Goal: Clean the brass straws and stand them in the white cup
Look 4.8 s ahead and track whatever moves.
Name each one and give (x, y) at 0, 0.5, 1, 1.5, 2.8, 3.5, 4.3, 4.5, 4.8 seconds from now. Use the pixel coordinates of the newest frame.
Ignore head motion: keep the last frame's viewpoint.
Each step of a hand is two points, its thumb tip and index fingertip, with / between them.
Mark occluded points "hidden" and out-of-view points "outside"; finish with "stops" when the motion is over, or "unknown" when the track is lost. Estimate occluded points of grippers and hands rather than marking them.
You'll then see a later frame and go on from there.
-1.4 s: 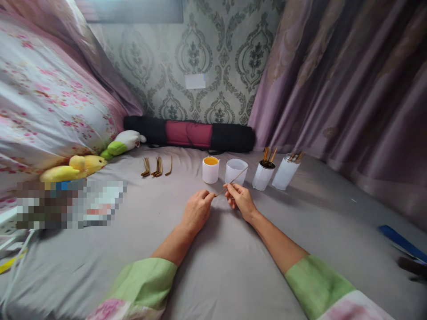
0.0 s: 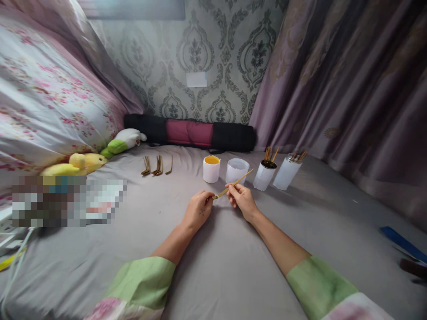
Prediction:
brass straw: (234, 184) (234, 183) (234, 183) (232, 185) (232, 191) (235, 191) stops
left hand: (211, 198)/(217, 197) (213, 194)/(214, 195) (215, 195)/(217, 198) (218, 201)/(221, 201) (221, 205)/(223, 203) stops
right hand: (229, 185)/(226, 187) (231, 184)/(228, 186) (232, 183)/(228, 187) (232, 183)/(227, 188) (240, 179)/(235, 184) (255, 171)/(249, 176) (260, 173)/(257, 178) stops

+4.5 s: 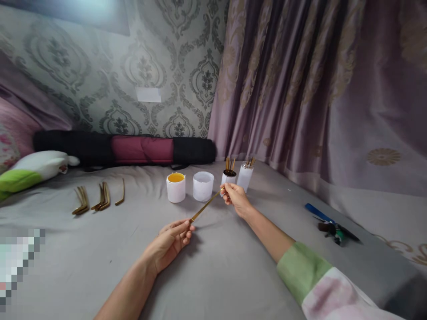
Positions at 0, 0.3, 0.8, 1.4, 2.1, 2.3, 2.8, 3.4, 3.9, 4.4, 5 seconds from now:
brass straw: (207, 204) (207, 205) (213, 200) (231, 187) (248, 169) (251, 164) (248, 163) (242, 163) (237, 167) (235, 168) (233, 169)
right hand: (224, 182)/(222, 188) (225, 182)/(222, 187) (232, 179)/(230, 185) (250, 169)/(247, 174) (270, 155)/(267, 160) (273, 149)/(268, 154) (266, 145)/(262, 151) (253, 148)/(249, 152) (244, 153)/(240, 157) (241, 157)/(236, 161) (238, 160)/(235, 164)

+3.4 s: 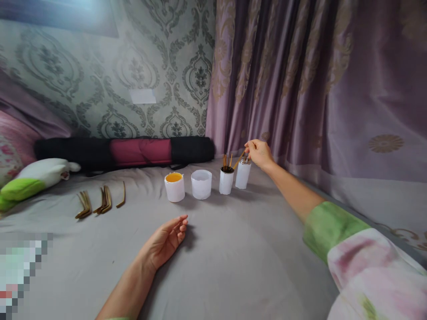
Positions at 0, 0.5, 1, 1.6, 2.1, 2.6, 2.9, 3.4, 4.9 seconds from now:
brass straw: (238, 159) (234, 163) (232, 165) (231, 165) (230, 165) (230, 165) (230, 165) (230, 165) hidden
right hand: (248, 142)/(244, 147) (239, 148)/(236, 153) (237, 152)/(233, 157) (235, 156)/(232, 160) (234, 160)/(231, 164) (233, 161)/(230, 165) (234, 161)/(231, 166) (235, 161)/(232, 163) (236, 157)/(233, 162)

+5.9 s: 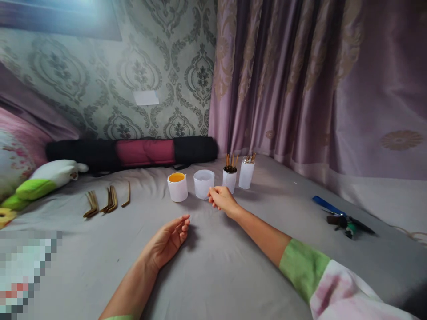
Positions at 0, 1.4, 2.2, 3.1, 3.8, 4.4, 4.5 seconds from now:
left hand: (185, 220)/(189, 216) (185, 216)/(186, 215) (162, 203)/(161, 203) (125, 201)/(126, 199) (126, 201)/(127, 200) stops
right hand: (209, 188)/(208, 196) (203, 198)/(201, 207) stops

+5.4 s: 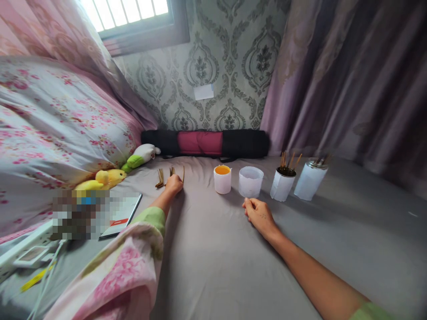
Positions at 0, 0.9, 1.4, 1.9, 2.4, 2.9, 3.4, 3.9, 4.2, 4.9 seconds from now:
brass straw: hidden hidden hidden hidden (186, 174) (189, 177) (194, 180) (199, 182) (201, 182) (208, 173)

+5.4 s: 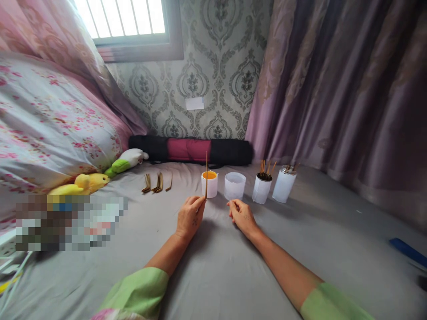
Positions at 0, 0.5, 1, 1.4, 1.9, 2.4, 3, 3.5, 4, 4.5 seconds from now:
brass straw: (207, 175) (219, 179) (226, 191) (228, 196) (230, 201) (232, 200) stops
left hand: (206, 204)/(210, 199) (207, 205)/(211, 201) (209, 208)/(213, 202) (210, 209)/(214, 204) (211, 211)/(215, 206) (211, 211)/(215, 207) (209, 208)/(213, 208) (213, 205)/(215, 207) (216, 205)/(217, 210) (216, 211)/(218, 212)

